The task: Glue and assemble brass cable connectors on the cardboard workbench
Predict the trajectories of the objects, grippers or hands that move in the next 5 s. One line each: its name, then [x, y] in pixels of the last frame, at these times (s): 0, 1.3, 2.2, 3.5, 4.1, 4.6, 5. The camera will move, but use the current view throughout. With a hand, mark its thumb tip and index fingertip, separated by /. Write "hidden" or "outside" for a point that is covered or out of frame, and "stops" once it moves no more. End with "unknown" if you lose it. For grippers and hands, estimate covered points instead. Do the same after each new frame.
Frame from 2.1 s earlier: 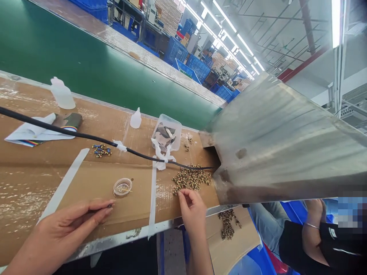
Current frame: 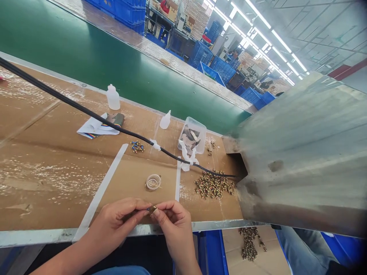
brass connector: [154, 208] [153, 213] stops
left hand: [146, 212]/[153, 210] [142, 215]/[150, 217] [144, 214]/[148, 222] stops
right hand: [155, 211]/[155, 211] [154, 214]/[153, 220] [153, 215]/[149, 220] [153, 216]/[151, 220] stops

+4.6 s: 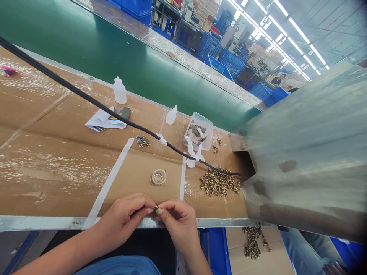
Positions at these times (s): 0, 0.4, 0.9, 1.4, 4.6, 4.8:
left hand: [150, 208]/[153, 216] [151, 208]/[155, 214] [153, 205]/[154, 213] [155, 208]/[153, 218] [137, 157]/[141, 158] [141, 146]/[146, 146]
right hand: [158, 209]/[156, 213] [159, 209]/[157, 212] [163, 209]/[159, 208] [165, 207]/[158, 207] [209, 211]/[206, 209] [181, 188]/[178, 188]

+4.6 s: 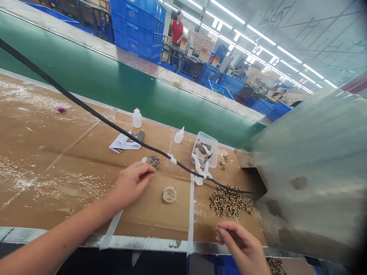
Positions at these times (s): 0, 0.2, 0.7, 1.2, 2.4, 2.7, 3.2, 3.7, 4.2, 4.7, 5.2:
brass connector with blue sleeve: hidden hidden [157, 159] [150, 213] [153, 220] stops
left hand: [152, 175]/[155, 176] [155, 164]/[159, 164] [153, 162]/[155, 163] [148, 219]/[147, 216] [147, 228]/[150, 216] [148, 225]/[152, 213] [148, 225]/[152, 211] [145, 226]/[150, 213] [148, 226]/[151, 212] [148, 226]/[152, 214] [147, 227]/[150, 216]
right hand: [221, 231]/[218, 230] [192, 206]/[188, 206] [187, 203]/[182, 197] [167, 223]/[164, 221] [160, 223]/[156, 228] [160, 221]/[156, 227] [159, 222]/[155, 226] [160, 224]/[155, 224] [160, 222]/[156, 226] [160, 220]/[157, 225] [158, 219]/[154, 226]

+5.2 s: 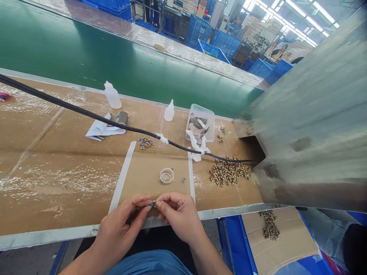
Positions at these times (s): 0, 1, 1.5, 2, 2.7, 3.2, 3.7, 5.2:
left hand: [147, 210]/[148, 200] [148, 209]/[151, 202] [151, 207]/[157, 203] [149, 211]/[157, 205] [151, 211]/[157, 211] [153, 210]/[158, 209] [151, 211]/[157, 205] [159, 211]/[165, 201]
right hand: [156, 202]/[153, 209] [158, 204]/[152, 210] [161, 200]/[157, 204] [161, 202]/[154, 208] [159, 202]/[156, 208] [159, 203]/[157, 204] [159, 202]/[156, 203] [163, 199]/[164, 202]

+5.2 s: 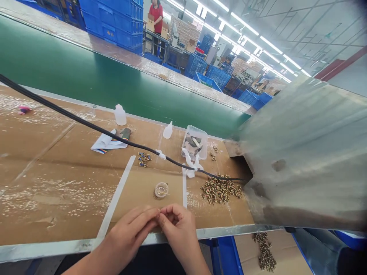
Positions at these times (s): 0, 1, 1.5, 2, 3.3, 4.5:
wooden toothpick: [165, 193] [165, 190] [164, 190] [164, 191] [155, 204] [168, 194]
left hand: [153, 226]/[159, 215] [146, 206]/[146, 202] [147, 207]/[147, 204] [147, 206]/[150, 200] [147, 208]/[147, 204] [145, 209]/[141, 207]
right hand: [157, 213]/[157, 217] [169, 193]/[166, 191] [168, 193]/[165, 193] [171, 192]/[167, 194] [166, 205]/[162, 210] [176, 195]/[174, 199]

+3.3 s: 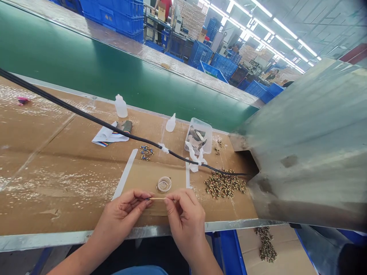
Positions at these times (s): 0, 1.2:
wooden toothpick: [158, 199] [172, 189]
right hand: [170, 200]/[165, 205] [180, 190]/[177, 194]

